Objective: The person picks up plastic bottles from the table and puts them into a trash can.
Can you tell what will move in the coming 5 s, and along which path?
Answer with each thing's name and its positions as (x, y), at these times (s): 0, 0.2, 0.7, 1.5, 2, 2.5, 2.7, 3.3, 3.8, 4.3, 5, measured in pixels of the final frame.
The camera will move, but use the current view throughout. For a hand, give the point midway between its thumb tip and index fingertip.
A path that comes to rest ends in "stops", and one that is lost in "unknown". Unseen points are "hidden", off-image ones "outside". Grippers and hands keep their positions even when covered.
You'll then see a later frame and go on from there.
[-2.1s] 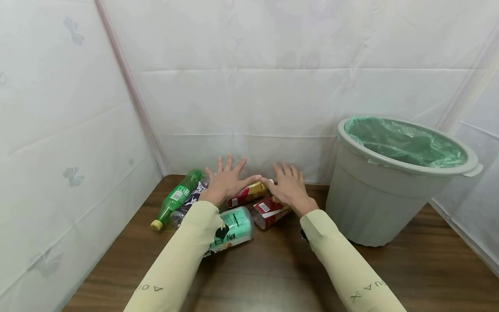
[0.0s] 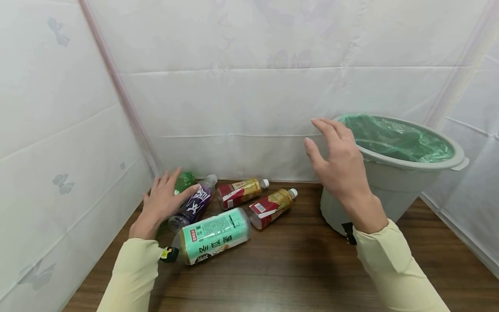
left hand: (181, 176) (176, 179) (167, 190) (156, 196) stops
right hand: (305, 130) (321, 126) (359, 127) (417, 134) (444, 143) (449, 150) (450, 152) (449, 154) (448, 153) (450, 153) (452, 155)

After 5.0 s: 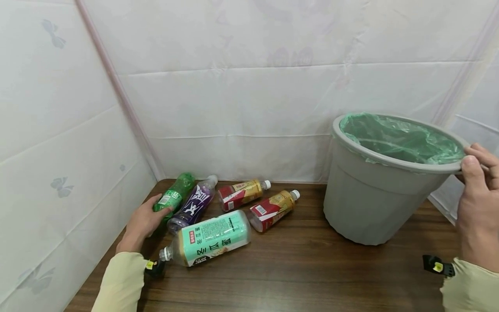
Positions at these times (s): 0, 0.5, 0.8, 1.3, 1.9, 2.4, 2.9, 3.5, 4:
green plastic bottle with yellow cap: (173, 197) (172, 196) (171, 196) (171, 196) (171, 196) (172, 196) (171, 194) (168, 188) (171, 184)
left hand: (156, 201) (157, 201) (156, 201) (155, 201) (156, 201) (156, 202) (154, 199) (151, 193) (154, 184)
right hand: (462, 153) (462, 150) (465, 150) (469, 144) (466, 145) stops

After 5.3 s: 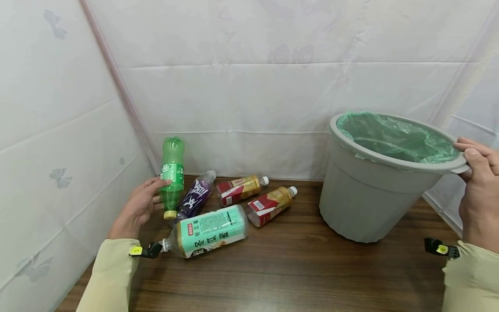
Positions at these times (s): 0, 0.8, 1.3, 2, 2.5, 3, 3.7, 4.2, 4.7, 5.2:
green plastic bottle with yellow cap: (172, 175) (191, 168) (209, 168) (227, 165) (247, 165) (256, 163) (273, 161) (283, 162) (291, 160) (303, 158)
left hand: (160, 178) (178, 170) (196, 171) (216, 169) (236, 168) (246, 165) (263, 164) (274, 164) (282, 163) (294, 162)

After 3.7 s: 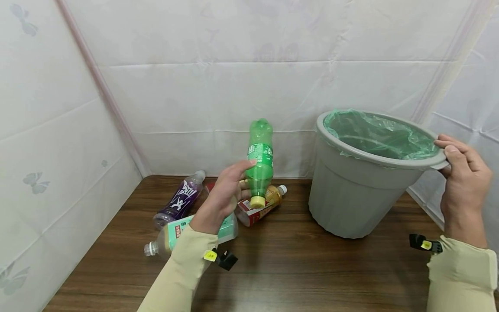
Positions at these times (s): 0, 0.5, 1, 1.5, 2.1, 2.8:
green plastic bottle with yellow cap: (260, 160) (271, 161) (279, 159) (290, 158) (301, 150) (313, 135)
left hand: (251, 163) (262, 163) (270, 162) (281, 161) (292, 153) (303, 137)

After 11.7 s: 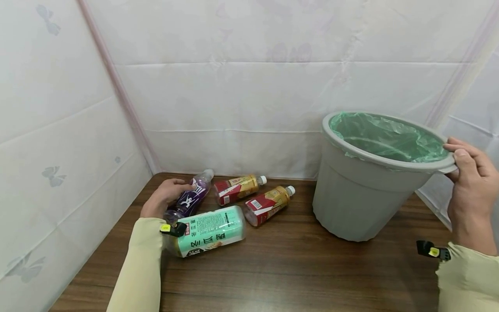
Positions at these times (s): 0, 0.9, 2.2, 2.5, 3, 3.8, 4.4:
purple-labeled plastic bottle: (190, 197) (191, 196) (188, 186) (187, 181) (189, 176) (198, 167) (216, 166)
left hand: (181, 186) (183, 191) (179, 176) (177, 174) (179, 171) (188, 162) (204, 161)

